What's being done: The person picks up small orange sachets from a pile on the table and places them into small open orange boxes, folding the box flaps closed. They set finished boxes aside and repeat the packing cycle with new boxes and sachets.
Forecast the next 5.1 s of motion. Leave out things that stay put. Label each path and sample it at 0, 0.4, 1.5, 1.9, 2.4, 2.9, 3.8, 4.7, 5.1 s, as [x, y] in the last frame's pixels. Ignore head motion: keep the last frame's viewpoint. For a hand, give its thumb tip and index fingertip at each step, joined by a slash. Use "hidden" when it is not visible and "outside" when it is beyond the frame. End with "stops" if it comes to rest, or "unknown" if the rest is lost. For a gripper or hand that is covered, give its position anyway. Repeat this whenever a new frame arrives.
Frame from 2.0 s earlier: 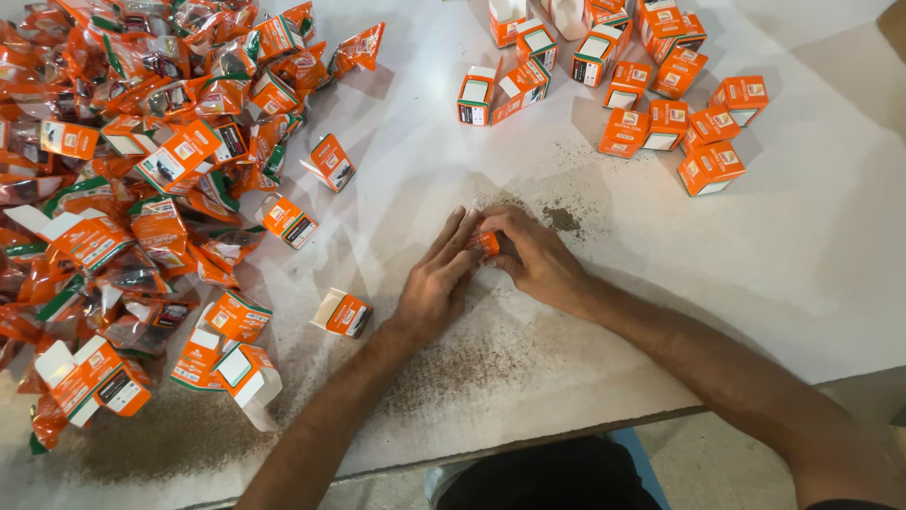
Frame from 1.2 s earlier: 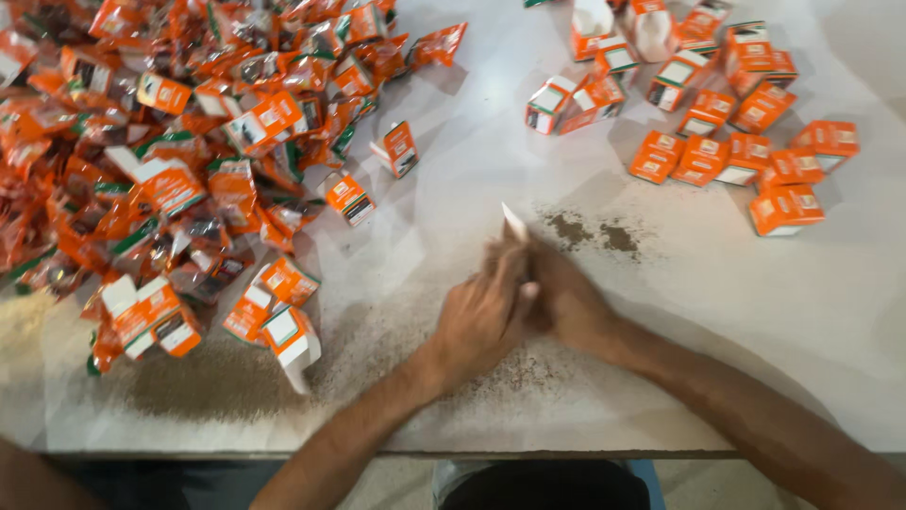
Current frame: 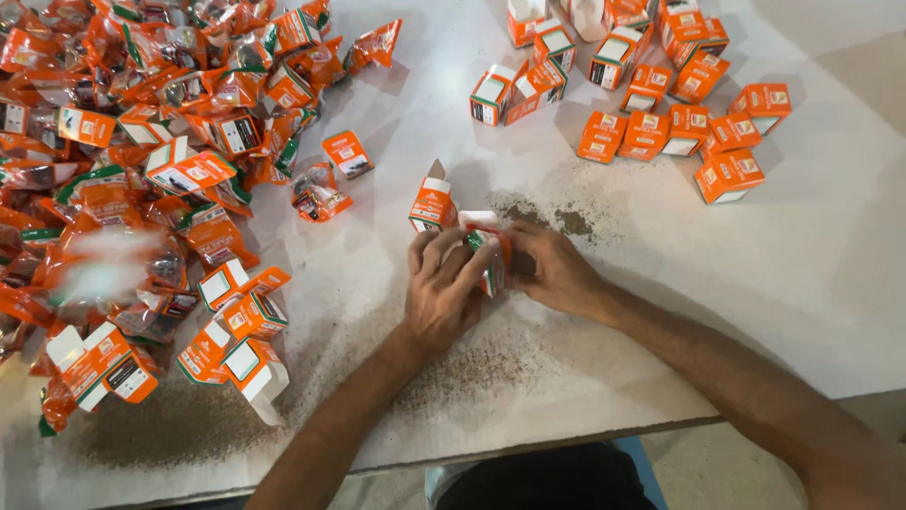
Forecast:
small orange box: [484, 248] [479, 239] [494, 249] [492, 253] [545, 231] [640, 155] stops
small orange box: [433, 203] [433, 203] [433, 203] [433, 203] [433, 203] [526, 224] [489, 256] [478, 248] [475, 252]
orange sachet: [319, 193] [319, 193] [319, 193] [319, 193] [319, 193] [319, 193] [446, 271] [483, 253] [472, 255]
left hand: [484, 282]/[486, 240] [481, 255]/[470, 225] [484, 251]/[493, 223] [491, 262]/[488, 248] [492, 262]/[491, 218] [474, 264]/[496, 216] [444, 283]/[439, 269] [476, 239]/[461, 226] [456, 241]/[468, 240]
right hand: [500, 285]/[488, 243] [488, 282]/[484, 229] [498, 271]/[508, 237] [500, 272]/[505, 235] [556, 245]/[548, 215] [524, 241]/[515, 209] [493, 296]/[490, 247] [491, 283]/[495, 228] [492, 283]/[480, 244]

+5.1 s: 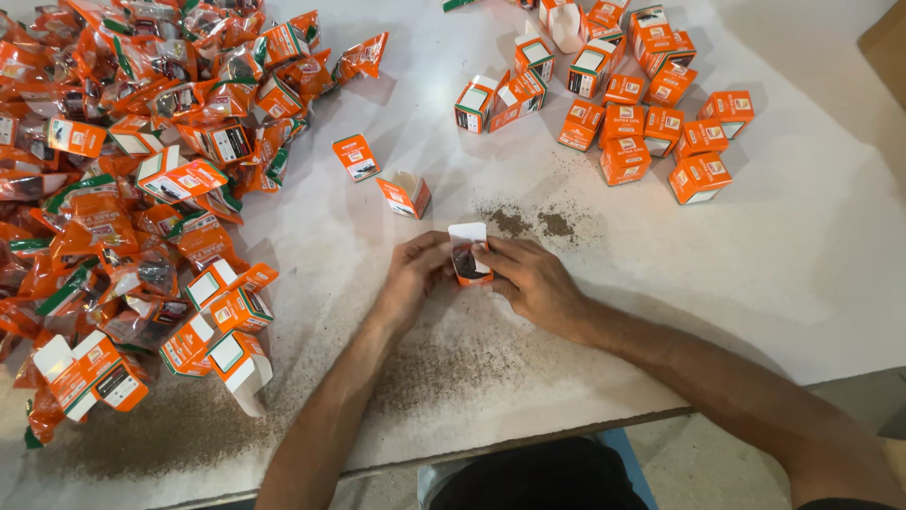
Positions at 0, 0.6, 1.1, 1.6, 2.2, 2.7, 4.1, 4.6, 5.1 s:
small orange box: [470, 258] [478, 262] [472, 256] [588, 150] stops
small orange box: [405, 195] [405, 195] [405, 195] [490, 226] [493, 212] [491, 235] [477, 225] [478, 238] [483, 243]
small orange box: [357, 157] [357, 157] [357, 157] [357, 157] [314, 144] stops
orange sachet: [361, 58] [361, 58] [361, 58] [361, 58] [378, 71] [466, 242] [479, 229] hidden hidden
left hand: [452, 249]/[464, 248] [467, 286]/[470, 256] [475, 292]/[468, 273] [477, 224]/[463, 170] [391, 101]/[395, 76] [450, 257]/[451, 238] [490, 254]/[481, 228] [468, 227]/[473, 225] [482, 259]/[484, 235]
right hand: [489, 289]/[475, 251] [483, 282]/[499, 247] [484, 279]/[474, 257] [497, 251]/[507, 186] [502, 267]/[505, 215] [487, 276]/[492, 235] [491, 256]/[485, 214] [485, 264]/[485, 230] [489, 265]/[498, 214]

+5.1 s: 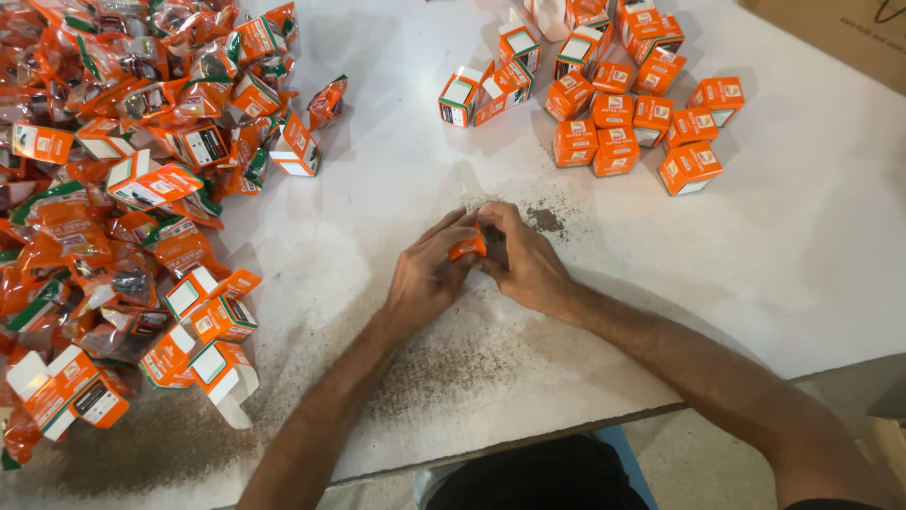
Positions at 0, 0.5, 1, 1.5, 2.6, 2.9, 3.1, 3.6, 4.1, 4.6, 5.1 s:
small orange box: [469, 244] [466, 243] [623, 97] [669, 86] stops
small orange box: [503, 89] [503, 89] [503, 89] [522, 119] [474, 228] [474, 240] [462, 237] [467, 228] [464, 233] [473, 245] [473, 248]
small orange box: [689, 167] [689, 167] [732, 161] [730, 172] stops
small orange box: [716, 99] [716, 99] [793, 97] [862, 110] stops
small orange box: [691, 127] [691, 127] [759, 137] [791, 152] stops
small orange box: [612, 112] [612, 112] [709, 90] hidden hidden hidden hidden hidden hidden hidden hidden
small orange box: [651, 119] [651, 119] [749, 100] [813, 110] stops
orange sachet: [326, 103] [326, 103] [326, 103] [326, 103] [417, 222] [466, 250] [459, 243] [468, 240] [462, 239] hidden hidden
left hand: [469, 258]/[470, 233] [462, 277]/[464, 252] [464, 191]/[452, 155] [490, 184]/[491, 131] [435, 235]/[423, 201] [479, 270]/[475, 233] [466, 265]/[462, 237] [455, 218]/[450, 215] [442, 224]/[459, 225] [466, 242]/[471, 221] [476, 266]/[471, 254]
right hand: [477, 264]/[485, 211] [460, 276]/[462, 217] [606, 117]/[636, 62] [528, 150]/[496, 150] [480, 262]/[480, 230] [474, 272]/[472, 237] [466, 280]/[456, 230] [468, 265]/[484, 205] [467, 268]/[470, 233] [467, 267]/[482, 232] [471, 269]/[472, 230]

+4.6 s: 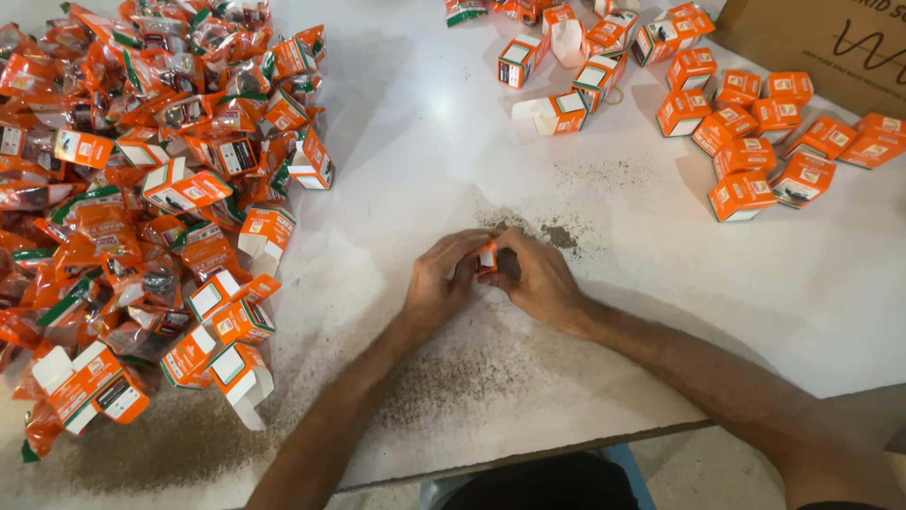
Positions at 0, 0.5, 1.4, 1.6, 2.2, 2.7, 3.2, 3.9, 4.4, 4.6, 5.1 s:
small orange box: [311, 159] [311, 159] [311, 159] [353, 150] [410, 137] stops
small orange box: [487, 259] [487, 262] [683, 116] stops
small orange box: [558, 113] [558, 113] [517, 124] [489, 183] [490, 260] [485, 252] [483, 252] [484, 264] [498, 270] stops
orange sachet: hidden hidden hidden [314, 159] [442, 237] [481, 254] [484, 258] [482, 266] hidden hidden hidden
left hand: [480, 256]/[485, 236] [489, 280]/[484, 268] [299, 188]/[273, 176] [333, 201]/[318, 162] [449, 253]/[438, 236] [503, 272]/[497, 251] [486, 257]/[459, 222] [461, 261]/[477, 256] [485, 276]/[493, 253] [490, 293]/[489, 268] [491, 307]/[488, 284]
right hand: [479, 281]/[495, 247] [483, 283]/[485, 245] [535, 148]/[533, 106] [492, 212]/[499, 172] [494, 296]/[495, 249] [494, 293]/[490, 246] [493, 293]/[490, 232] [501, 294]/[493, 260] [501, 292]/[507, 254] [500, 291]/[518, 252] [502, 296]/[494, 276]

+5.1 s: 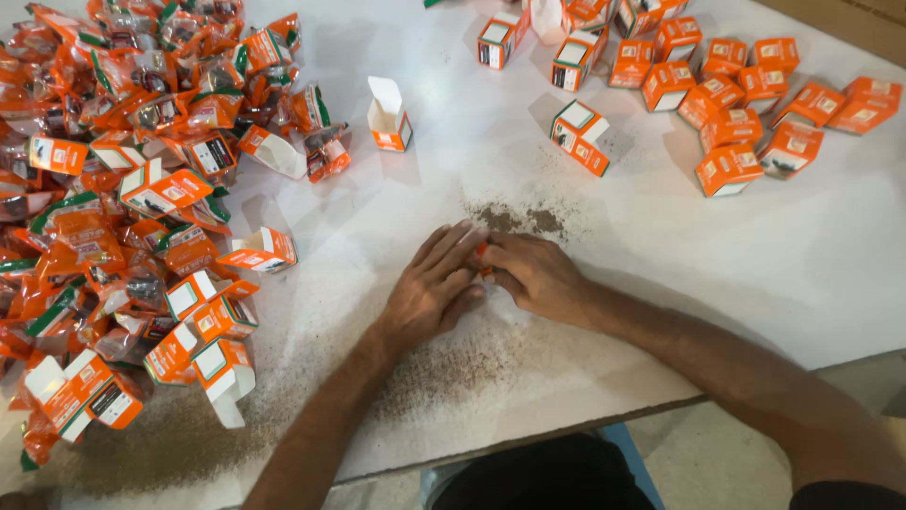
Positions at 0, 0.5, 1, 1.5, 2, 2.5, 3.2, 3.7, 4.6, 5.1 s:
small orange box: [481, 258] [688, 128] [680, 136] stops
small orange box: [580, 136] [580, 136] [510, 177] [486, 243] [475, 234] [481, 237] [482, 241] [486, 245] [535, 185] [628, 88]
orange sachet: [327, 153] [327, 153] [341, 169] [499, 293] [467, 243] [486, 242] hidden hidden hidden hidden
left hand: [478, 290]/[474, 267] [451, 252]/[447, 229] [367, 173]/[357, 157] [499, 305]/[499, 303] [470, 260]/[467, 230] [481, 234]/[456, 197] [477, 229]/[476, 235] [489, 261]/[488, 235] [478, 250]/[479, 220] [550, 37]/outside
right hand: [490, 278]/[480, 258] [594, 128]/[550, 119] [510, 171]/[524, 167] [484, 215]/[494, 245] [502, 224]/[493, 216] [499, 277]/[491, 218] [502, 270]/[488, 240] [502, 263]/[509, 229] [547, 214]/[531, 182] outside

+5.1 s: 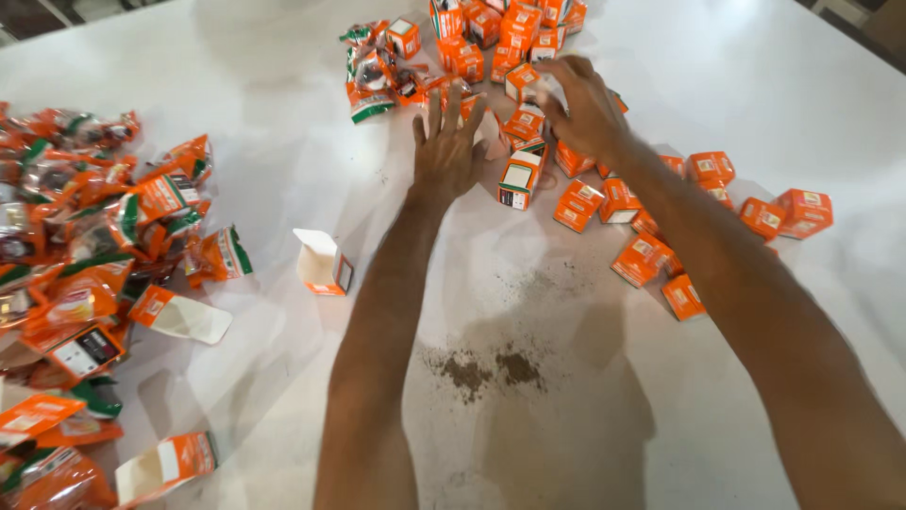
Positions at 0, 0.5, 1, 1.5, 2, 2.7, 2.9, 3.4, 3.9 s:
small orange box: [520, 176] [452, 230] [233, 372] hidden hidden hidden hidden hidden hidden
small orange box: hidden hidden hidden [304, 232] [427, 240] [400, 448] [389, 453] [412, 464] outside
left hand: [486, 141]/[485, 86] [424, 228]/[418, 183] [382, 420]/[363, 367] [310, 343]/[249, 304] [348, 323]/[324, 281] [58, 280]/[7, 277] [198, 248]/[198, 234] [86, 469]/[4, 465] [186, 280]/[148, 265]
right hand: [540, 92]/[540, 59] [427, 144]/[443, 156] [423, 115]/[436, 69] [327, 249]/[312, 188] [430, 182]/[402, 215] [394, 481]/[379, 433] [384, 492]/[368, 439] outside/[392, 438] outside

